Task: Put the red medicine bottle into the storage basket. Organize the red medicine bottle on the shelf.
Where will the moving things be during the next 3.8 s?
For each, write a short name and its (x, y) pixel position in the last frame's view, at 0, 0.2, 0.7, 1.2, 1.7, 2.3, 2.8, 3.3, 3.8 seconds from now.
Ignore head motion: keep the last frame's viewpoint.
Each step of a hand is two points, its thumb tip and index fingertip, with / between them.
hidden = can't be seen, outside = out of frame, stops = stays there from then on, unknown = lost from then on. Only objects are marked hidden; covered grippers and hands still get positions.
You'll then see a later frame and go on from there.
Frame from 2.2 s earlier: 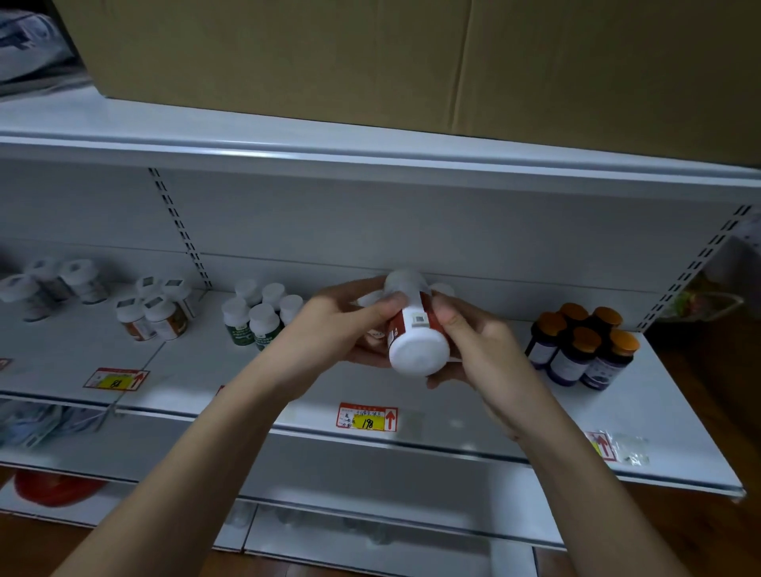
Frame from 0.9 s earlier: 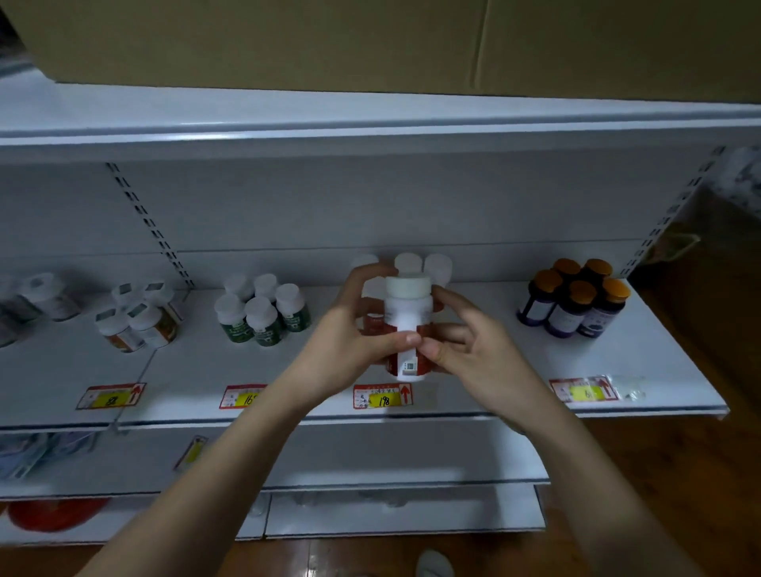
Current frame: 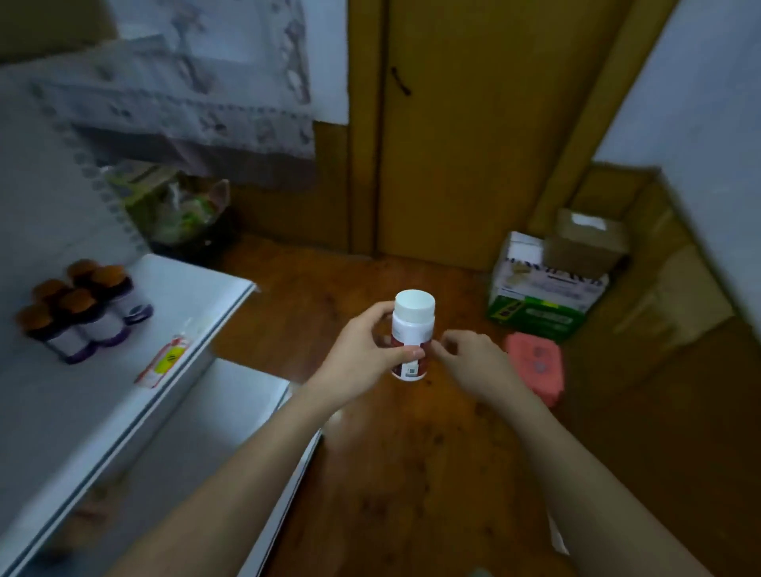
white medicine bottle with red label: (411, 335) (535, 336) (643, 394) (596, 469) (582, 497) (587, 487) (587, 487) hidden hidden
left hand: (421, 347)/(410, 303) (549, 348)/(538, 311) (653, 405)/(661, 378) (602, 480)/(600, 459) (580, 495)/(591, 494) (616, 421)/(607, 418) (582, 284)/(569, 283) (403, 303)/(391, 306) (29, 494)/(20, 478)
right hand: (428, 340)/(439, 362) (548, 351)/(559, 375) (679, 447)/(684, 463) (606, 514)/(600, 519) (591, 514)/(591, 522) (638, 432)/(635, 439) (592, 293)/(601, 305) (425, 298)/(432, 302) (102, 447)/(129, 451)

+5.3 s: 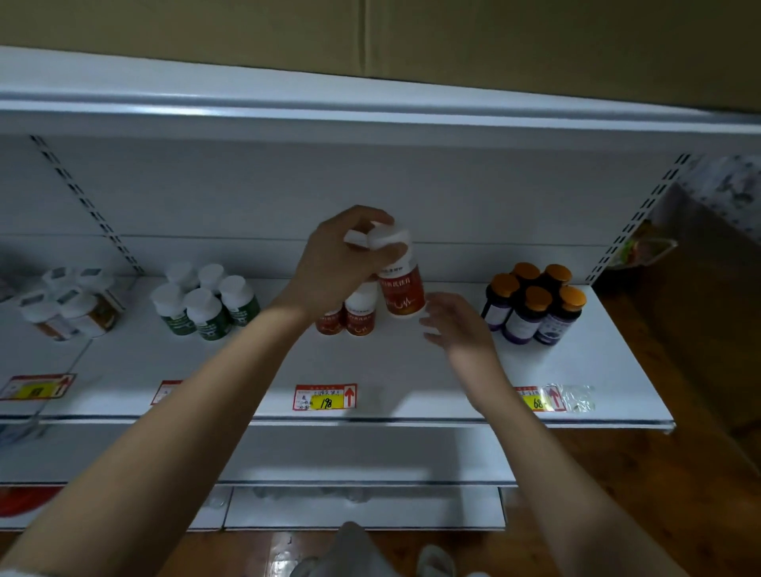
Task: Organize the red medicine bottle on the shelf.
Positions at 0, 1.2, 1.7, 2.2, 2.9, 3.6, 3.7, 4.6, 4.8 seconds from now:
white medicine bottle with red label: (398, 272) (383, 308) (370, 296) (369, 297) (361, 293) (375, 288) (379, 294) (382, 283) (391, 290)
left hand: (399, 244)/(393, 221) (386, 303)/(372, 277) (378, 291)/(363, 272) (359, 291)/(351, 277) (355, 289)/(353, 282) (369, 319)/(372, 262) (367, 338)/(371, 267) (381, 280)/(381, 214) (386, 260)/(388, 249)
right hand: (432, 314)/(424, 300) (377, 337)/(397, 308) (374, 336)/(390, 298) (380, 327)/(376, 293) (385, 308)/(388, 285) (365, 333)/(385, 277) (369, 334)/(390, 274) (391, 298)/(416, 221) (410, 268)/(402, 242)

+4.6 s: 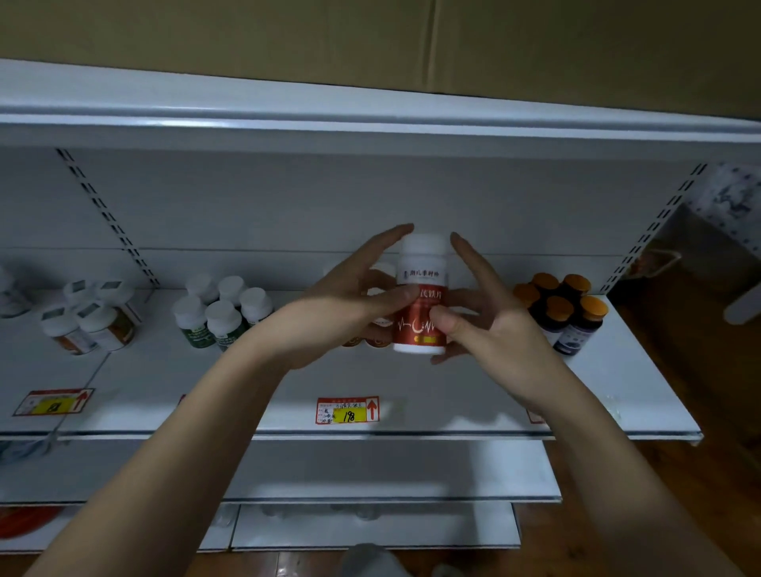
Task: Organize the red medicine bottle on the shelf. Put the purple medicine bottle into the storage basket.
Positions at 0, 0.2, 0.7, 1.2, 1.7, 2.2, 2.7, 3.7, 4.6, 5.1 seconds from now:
white medicine bottle with red label: (421, 294) (429, 301) (444, 307) (436, 298) (428, 294) (418, 279) (411, 290) (425, 291) stops
purple medicine bottle with orange cap: (523, 300) (523, 300) (523, 300) (523, 300) (523, 300) (523, 300) (523, 300) (656, 321) (670, 336) outside
left hand: (419, 290)/(416, 225) (423, 271)/(420, 260) (435, 260)/(435, 279) (431, 316)/(433, 245) (430, 279)/(436, 247) (420, 275)/(424, 245) (415, 282)/(421, 251) (522, 327)/(504, 293) (518, 316)/(497, 302) (598, 336)/(582, 321)
right hand: (431, 308)/(451, 232) (451, 278)/(437, 253) (460, 262)/(435, 279) (444, 321)/(455, 270) (442, 317)/(448, 284) (433, 354)/(437, 328) (431, 356)/(436, 329) (596, 354)/(601, 370) (609, 353)/(600, 346) (606, 371)/(584, 357)

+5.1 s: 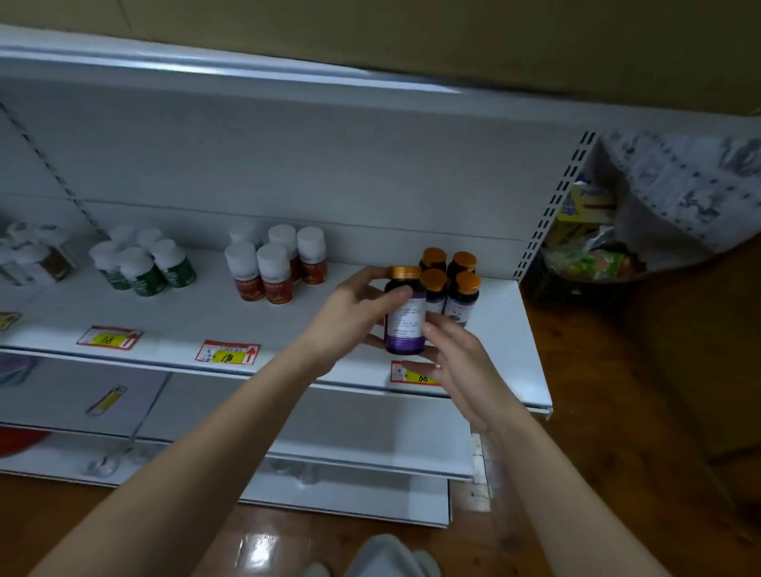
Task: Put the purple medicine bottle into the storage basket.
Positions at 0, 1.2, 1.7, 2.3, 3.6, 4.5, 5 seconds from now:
purple medicine bottle with orange cap: (404, 310) (398, 289) (392, 284) (386, 290) (405, 271) (412, 260) (420, 261)
left hand: (407, 290)/(405, 279) (399, 278)/(394, 272) (381, 275)/(377, 268) (388, 286)/(381, 269) (412, 311)/(419, 229) (408, 214)/(410, 248) (415, 218)/(415, 221)
right hand: (422, 326)/(407, 313) (403, 318)/(422, 284) (412, 308)/(406, 285) (403, 307)/(404, 283) (399, 298)/(420, 228) (429, 218)/(407, 246) (426, 228)/(418, 220)

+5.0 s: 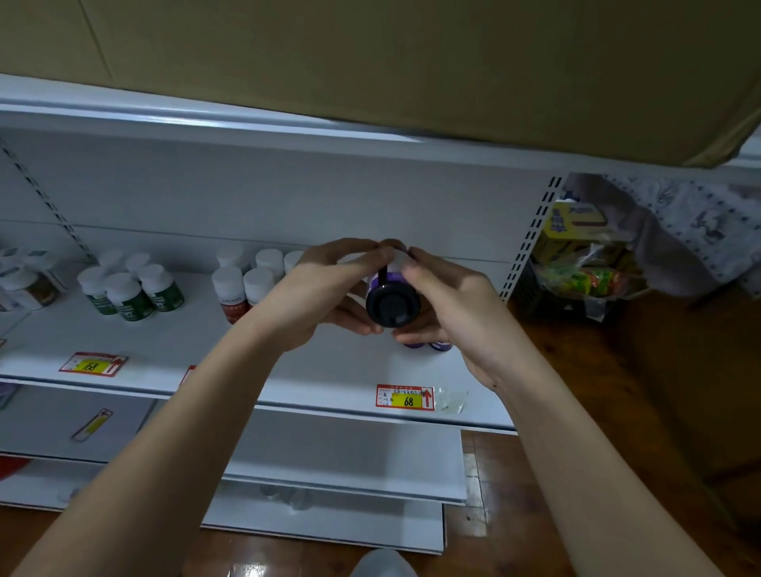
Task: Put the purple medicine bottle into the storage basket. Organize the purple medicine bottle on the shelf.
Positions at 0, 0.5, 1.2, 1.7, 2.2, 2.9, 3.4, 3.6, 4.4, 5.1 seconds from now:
purple medicine bottle with orange cap: (392, 294) (424, 289) outside hidden outside hidden hidden hidden hidden hidden
left hand: (390, 250)/(393, 251) (435, 302)/(427, 245) outside unknown
right hand: (400, 259)/(392, 253) (428, 308)/(427, 281) outside unknown

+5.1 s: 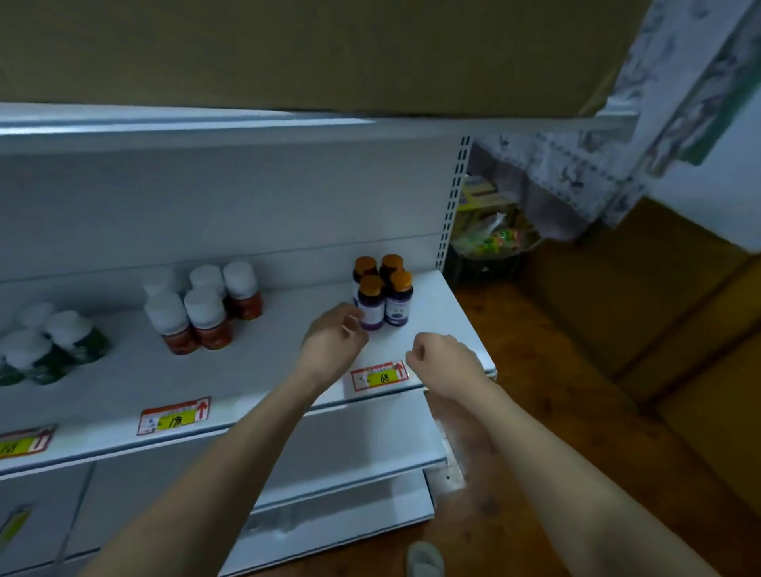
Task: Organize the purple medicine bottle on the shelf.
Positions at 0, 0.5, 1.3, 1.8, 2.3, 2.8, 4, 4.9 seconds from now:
purple medicine bottle with orange cap: (371, 302) (373, 301) (359, 301) (347, 301) (342, 298) (345, 296) (333, 293) (338, 284)
left hand: (361, 332)/(361, 319) (383, 304)/(365, 285) (348, 286)/(347, 275) (334, 287)/(335, 273) (339, 283)/(331, 270) (345, 281)/(331, 269) (317, 280)/(314, 272) (344, 299)/(331, 262)
right hand: (412, 349)/(421, 358) (419, 336)/(425, 311) (388, 317)/(377, 303) (356, 321)/(360, 296) (355, 307)/(345, 290) (344, 321)/(354, 289) (351, 311)/(338, 295) (337, 303)/(338, 267)

